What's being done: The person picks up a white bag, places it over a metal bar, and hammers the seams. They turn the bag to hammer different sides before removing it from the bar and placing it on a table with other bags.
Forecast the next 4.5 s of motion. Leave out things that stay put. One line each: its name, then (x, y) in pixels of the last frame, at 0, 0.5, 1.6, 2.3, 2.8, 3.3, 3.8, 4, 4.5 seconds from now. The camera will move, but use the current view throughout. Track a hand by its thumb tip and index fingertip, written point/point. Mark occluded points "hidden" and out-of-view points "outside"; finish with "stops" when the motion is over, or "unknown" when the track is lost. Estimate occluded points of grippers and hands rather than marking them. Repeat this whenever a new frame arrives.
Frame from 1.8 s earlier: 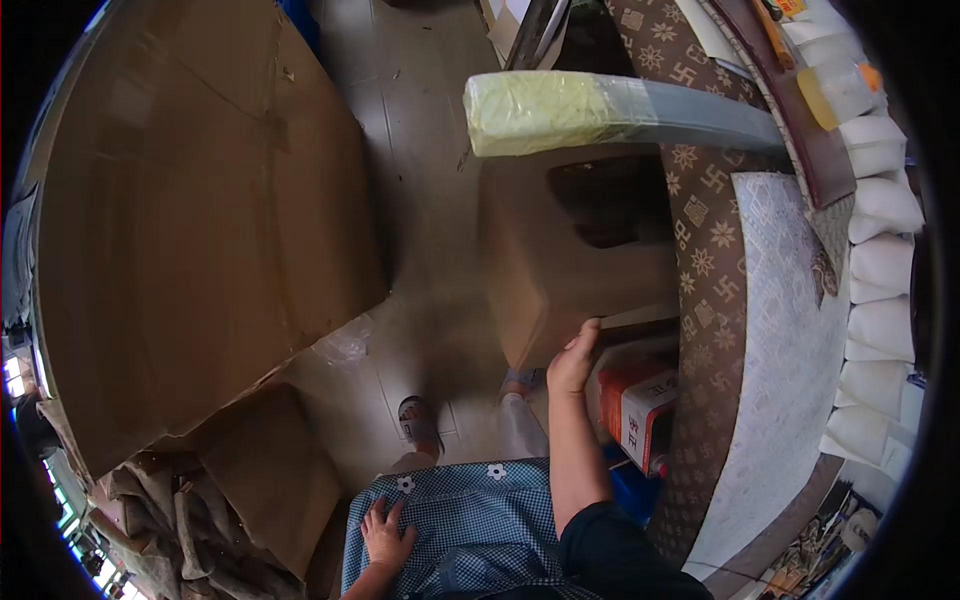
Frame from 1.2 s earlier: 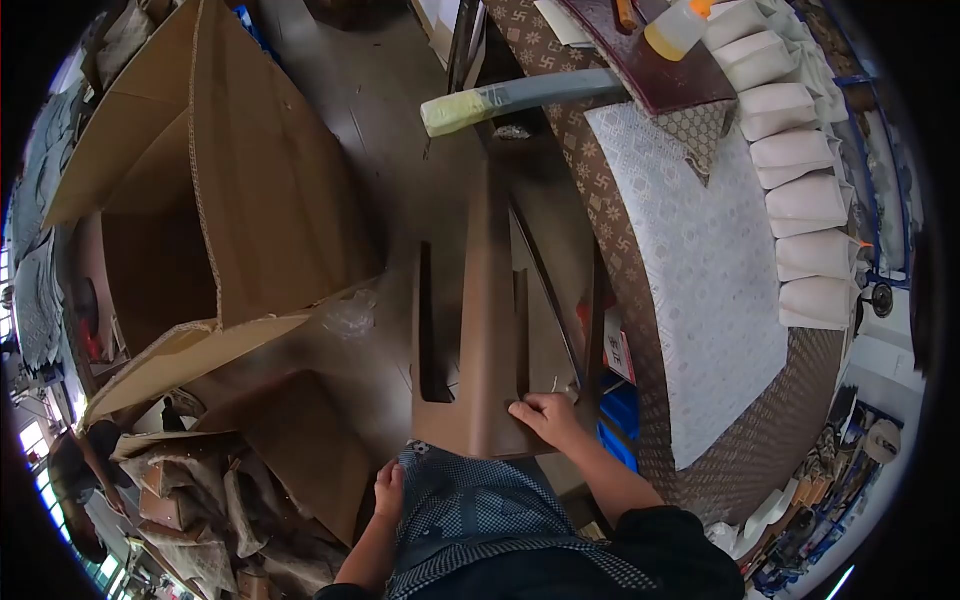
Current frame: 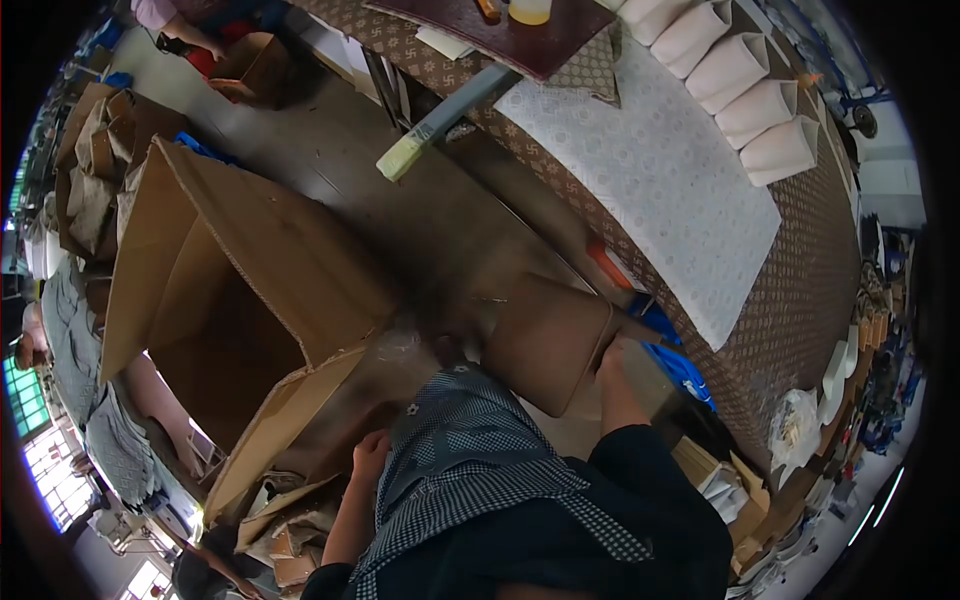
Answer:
brown plastic stool: (549, 342) (543, 322) (576, 304) hidden hidden hidden hidden hidden hidden
left hand: (386, 438)/(387, 434) (366, 429)/(364, 424) (433, 330)/(433, 320) (429, 254)/(427, 258) (426, 265)/(425, 270) (484, 256)/(480, 258) (483, 261)/(481, 259) (489, 258)/(487, 257) (489, 252)/(487, 250)
right hand: (622, 331)/(605, 338) (610, 328)/(590, 316) (614, 303)/(597, 305) (596, 226)/(583, 236) (589, 200)/(577, 212) (586, 220)/(572, 226) (597, 251)/(586, 252) (696, 242)/(681, 235) (722, 93)/(721, 81)

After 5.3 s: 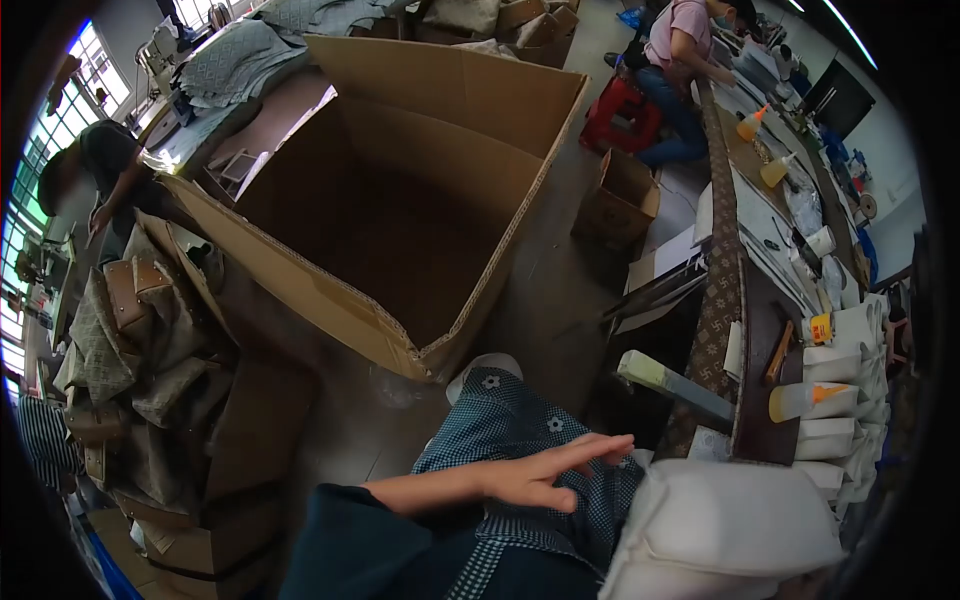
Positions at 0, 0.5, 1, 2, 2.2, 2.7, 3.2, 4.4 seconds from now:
white fabric bag: (727, 528) (523, 401) (609, 369) (647, 388) (645, 388) (648, 388) (657, 394) (666, 395)
red-handled awl: (780, 361) (780, 361) (780, 361) (780, 361) (780, 361) (780, 361) (780, 361) (820, 410)
left hand: (570, 508)/(629, 433) (462, 466)/(467, 422) (579, 414)/(560, 335) (622, 393)/(637, 372) (629, 390)/(640, 368) (639, 383)/(651, 376) (638, 378)/(649, 379) (651, 375)/(660, 371)
right hand: (751, 492)/(758, 462) (637, 390)/(635, 339) (688, 392)/(683, 390) (692, 419)/(697, 423) (692, 420)/(697, 424) (694, 421)/(699, 423) (691, 420)/(697, 421) (817, 411)/(817, 415)

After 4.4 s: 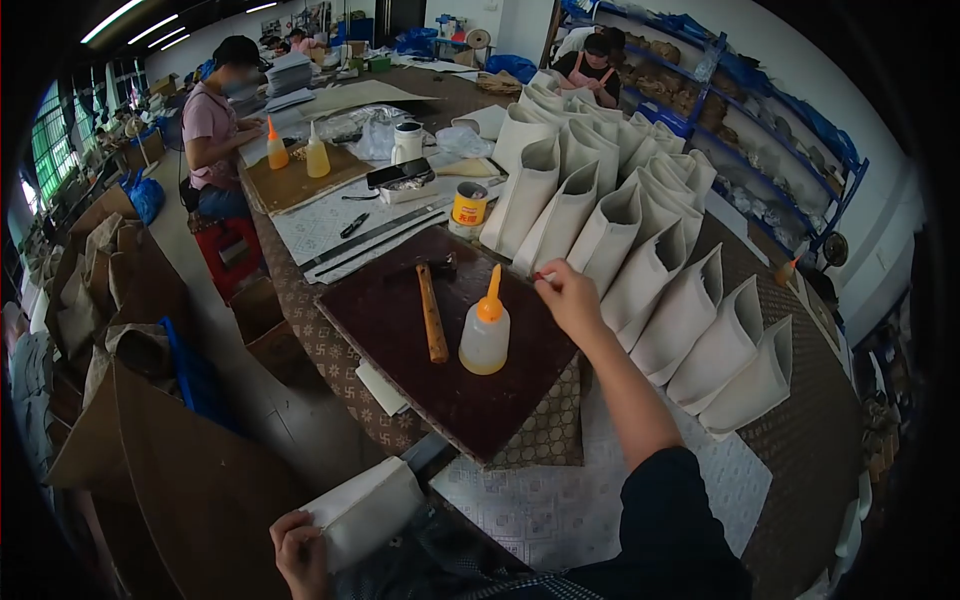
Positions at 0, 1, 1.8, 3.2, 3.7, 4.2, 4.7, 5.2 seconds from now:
white fabric bag: (363, 511) (331, 538) (342, 524) (358, 512) (365, 507) (367, 512) (342, 513) (336, 513)
wooden-handled hammer: (430, 307) (430, 307) (430, 307) (430, 307) (430, 307) (430, 307) (422, 288) (435, 452)
red-handled awl: (538, 277) (259, 572) (318, 442) (438, 448) (519, 389) (512, 383) (501, 386) (490, 389)
left hand: (320, 533)/(315, 530) (321, 540)/(309, 537) (319, 538)/(323, 530) (357, 521)/(362, 497) (385, 514)/(388, 474) (395, 505)/(402, 462) (392, 498)/(397, 467) (389, 497)/(381, 483)
right hand: (538, 282)/(545, 281) (240, 504)/(267, 528) (335, 429)/(361, 461) (423, 425)/(431, 456) (495, 396)/(508, 390) (456, 415)/(452, 404) (425, 310)/(426, 293) (456, 492)/(442, 452)

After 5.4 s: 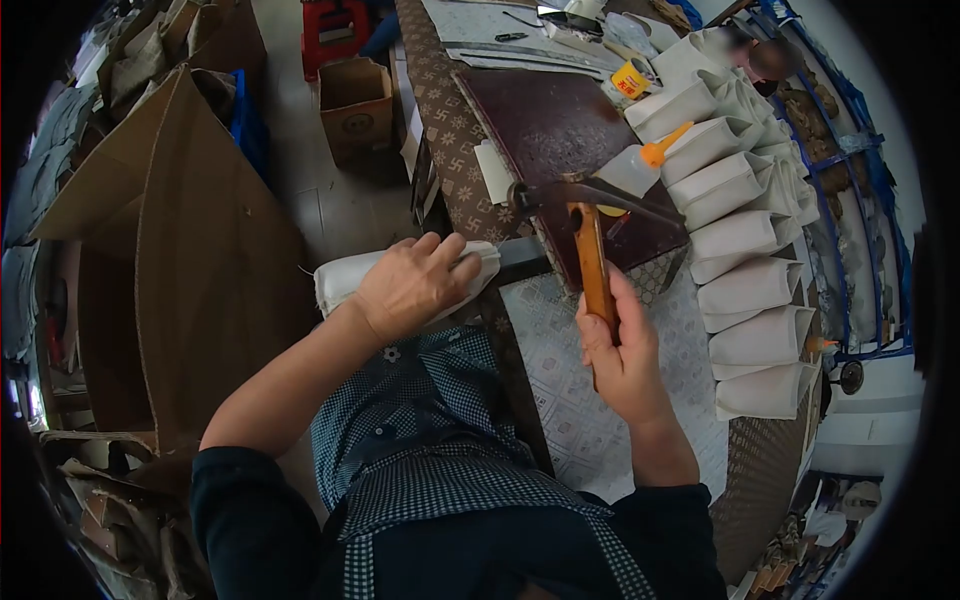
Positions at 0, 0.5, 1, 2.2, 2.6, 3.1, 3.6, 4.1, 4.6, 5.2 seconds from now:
white fabric bag: (398, 280) (401, 286) (406, 288) (401, 301) (405, 290) (400, 297) (397, 294) (397, 291) stops
wooden-handled hammer: (591, 262) (552, 281) (515, 283) (481, 297) (481, 288) (468, 291) (447, 293) (420, 301) (410, 300) (360, 316)
left hand: (464, 284)/(463, 265) (435, 288)/(452, 268) (434, 289)/(430, 274) (378, 313)/(386, 290) (382, 309)/(374, 287) (376, 337)/(370, 287) (378, 322)/(358, 289) (383, 325)/(349, 294) (385, 326)/(323, 270) (392, 328)/(316, 269)
right hand: (578, 322)/(590, 268) (558, 330)/(566, 275) (527, 330)/(533, 275) (502, 344)/(496, 284) (491, 345)/(484, 275) (493, 339)/(482, 277) (475, 336)/(459, 273) (457, 337)/(434, 277) (446, 339)/(417, 283) (408, 351)/(359, 300)

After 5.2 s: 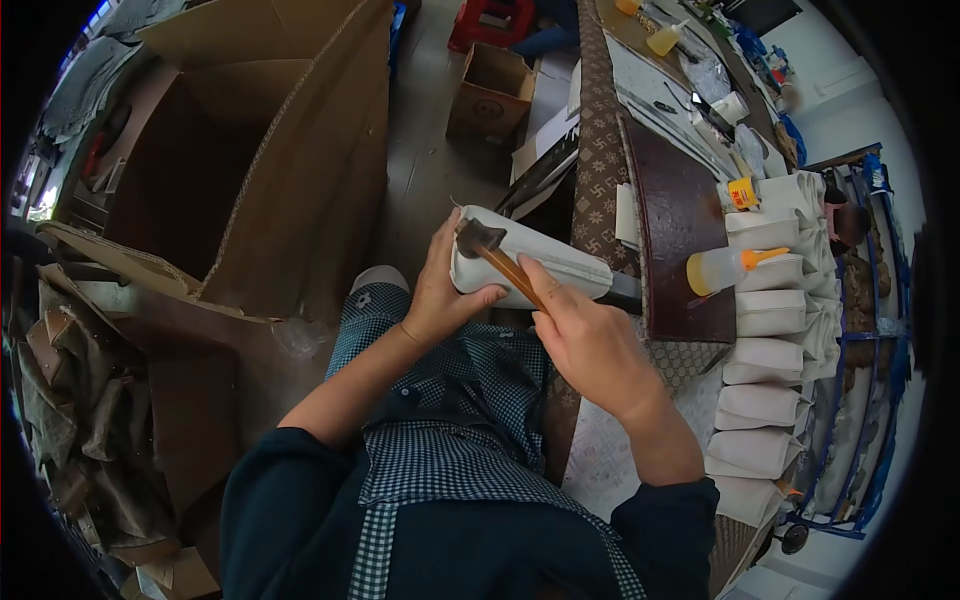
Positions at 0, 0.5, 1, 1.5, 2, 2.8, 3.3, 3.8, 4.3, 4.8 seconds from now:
white fabric bag: (525, 262) (524, 263) (526, 271) (513, 287) (481, 268) (535, 279) (535, 272) (551, 275) (560, 277) (544, 277)
wooden-handled hammer: (509, 270) (556, 283) (628, 321) (678, 294) (687, 315) (687, 315) (687, 315) (687, 315) (687, 315) (684, 306)
left hand: (507, 297)/(459, 211) (504, 299)/(458, 210) (495, 313)/(452, 206) (486, 294)/(450, 205) (410, 154)/(427, 182) (502, 282)/(478, 192) (497, 285)/(478, 231) (512, 288)/(545, 255) (544, 294)/(594, 269) (558, 302)/(611, 277)
right hand: (537, 320)/(530, 255) (572, 333)/(581, 278) (629, 358)/(655, 319) (680, 333)/(693, 299) (569, 371)/(580, 317) (604, 288)/(620, 269) (601, 293)/(623, 274) (586, 313)/(621, 284) (661, 356)/(689, 333) (683, 340)/(700, 322)

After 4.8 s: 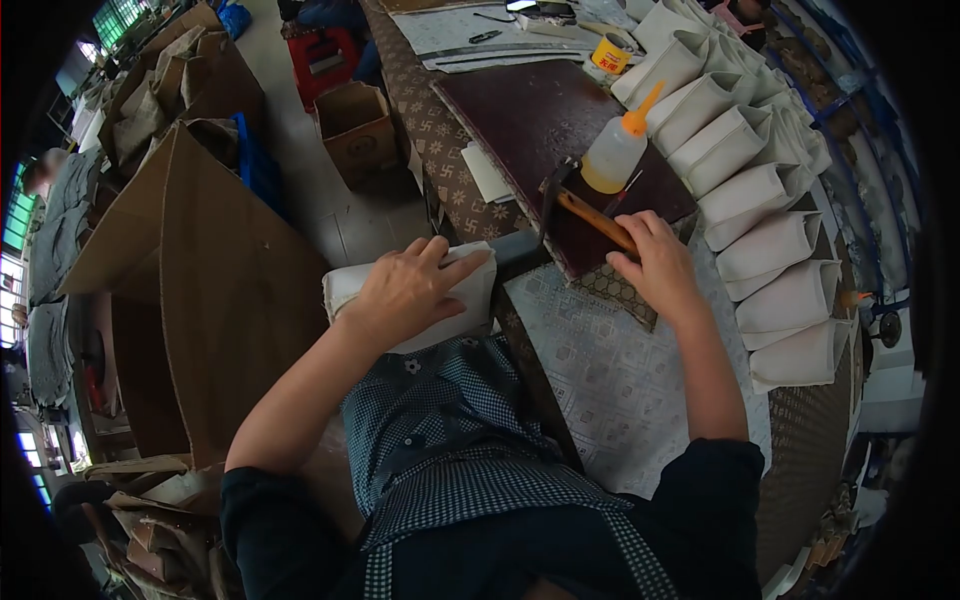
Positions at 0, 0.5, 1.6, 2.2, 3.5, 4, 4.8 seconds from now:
white fabric bag: (420, 297) (405, 303) (403, 303) (402, 302) (404, 294) (398, 299) (393, 302)
wooden-handled hammer: (595, 219) (579, 249) (525, 280) (511, 277) (484, 258) (457, 261) (425, 291)
left hand: (453, 307)/(484, 253) (462, 296)/(478, 257) (453, 294)/(450, 270) (424, 302)/(420, 276) (405, 317)/(383, 289) (383, 325)/(359, 300) (384, 326)/(342, 300)
right hand: (616, 254)/(624, 224) (588, 301)/(590, 300) (538, 321)/(554, 305) (527, 315)/(538, 299) (482, 319)/(493, 297) (458, 319)/(466, 288) (449, 329)/(457, 306)

